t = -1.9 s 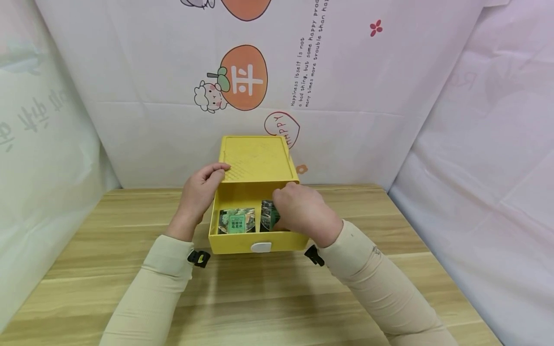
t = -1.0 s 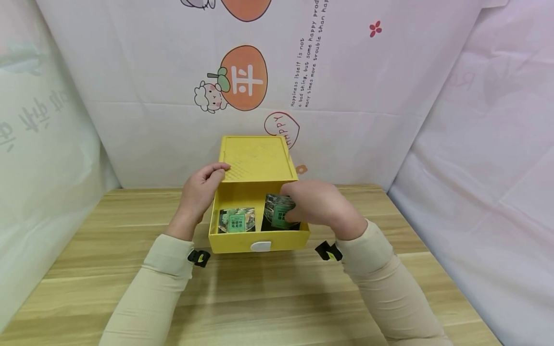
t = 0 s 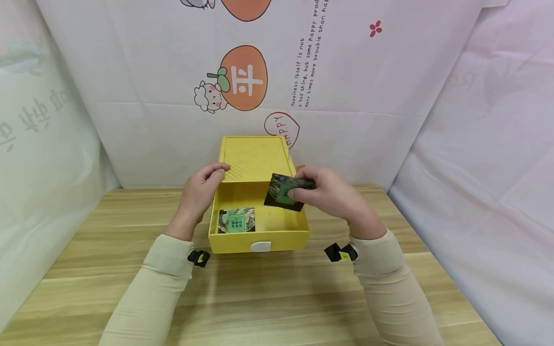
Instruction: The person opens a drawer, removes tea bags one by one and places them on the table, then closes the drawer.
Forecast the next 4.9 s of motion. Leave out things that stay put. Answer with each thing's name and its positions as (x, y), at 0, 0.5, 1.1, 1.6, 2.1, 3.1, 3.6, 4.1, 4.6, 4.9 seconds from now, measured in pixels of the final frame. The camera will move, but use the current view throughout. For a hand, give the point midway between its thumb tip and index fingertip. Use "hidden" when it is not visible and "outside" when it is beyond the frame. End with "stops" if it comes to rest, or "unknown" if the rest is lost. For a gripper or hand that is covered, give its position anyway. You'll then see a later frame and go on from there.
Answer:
dark green tea bag packet: (287, 192) (304, 174) (323, 164) (325, 166) (318, 176) (309, 194) (308, 200) (309, 204) stops
right hand: (297, 192) (313, 173) (330, 160) (334, 163) (328, 176) (318, 199) (317, 206) (319, 213) stops

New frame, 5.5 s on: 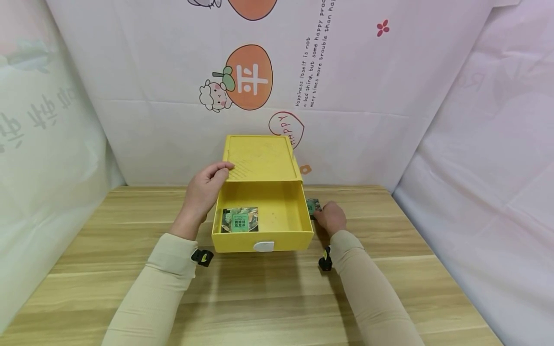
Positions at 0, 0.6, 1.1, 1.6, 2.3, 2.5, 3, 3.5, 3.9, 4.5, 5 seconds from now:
right hand: (325, 217) (325, 215) (330, 198) (329, 180) (304, 175) (293, 181) (277, 190) (266, 198) (262, 212) (257, 212) (253, 213)

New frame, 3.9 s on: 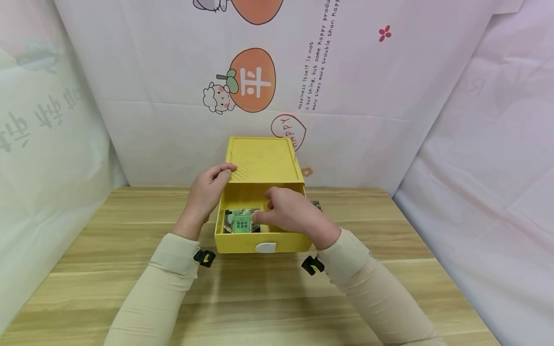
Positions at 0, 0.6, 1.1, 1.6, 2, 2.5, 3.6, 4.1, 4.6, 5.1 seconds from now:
light green patterned tea bag packet: (242, 223) (242, 222) (241, 223) (240, 223) (239, 222) (238, 221) (257, 198) (270, 186) (291, 168) (316, 161)
right hand: (264, 213) (259, 213) (255, 214) (257, 207) (255, 208) (250, 218) (268, 190) (285, 174) (308, 161) (331, 157)

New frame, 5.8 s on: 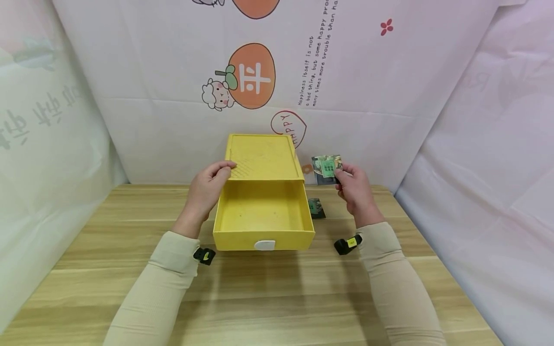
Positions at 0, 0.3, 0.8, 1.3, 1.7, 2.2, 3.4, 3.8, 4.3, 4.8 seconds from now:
light green patterned tea bag packet: (327, 169) (330, 175) (334, 186) (335, 195) (337, 201) (338, 205) (333, 208) stops
right hand: (342, 167) (344, 172) (349, 184) (348, 195) (350, 202) (352, 207) (349, 211) (350, 212) (350, 214) (353, 208)

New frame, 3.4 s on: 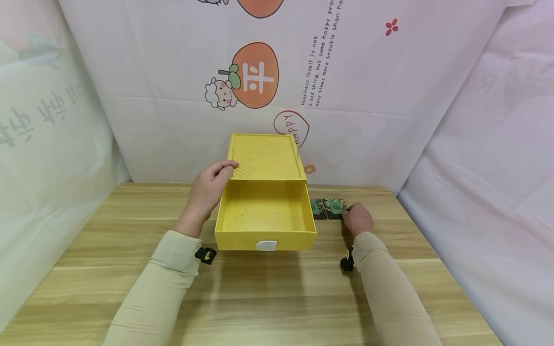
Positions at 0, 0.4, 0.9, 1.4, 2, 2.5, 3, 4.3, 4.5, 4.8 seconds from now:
right hand: (352, 212) (352, 213) (353, 215) (355, 210) (348, 188) (334, 172) (318, 175) (267, 242) stops

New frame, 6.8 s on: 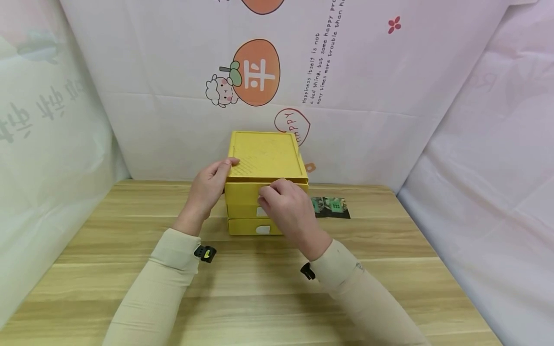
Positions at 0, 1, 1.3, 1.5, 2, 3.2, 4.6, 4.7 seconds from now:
yellow drawer with white handle: (263, 210) (263, 210) (263, 210) (263, 210) (264, 209) (265, 219) (266, 231) (266, 232)
right hand: (266, 198) (265, 190) (264, 203) (264, 207) (266, 209) (269, 225) (269, 247) (269, 249)

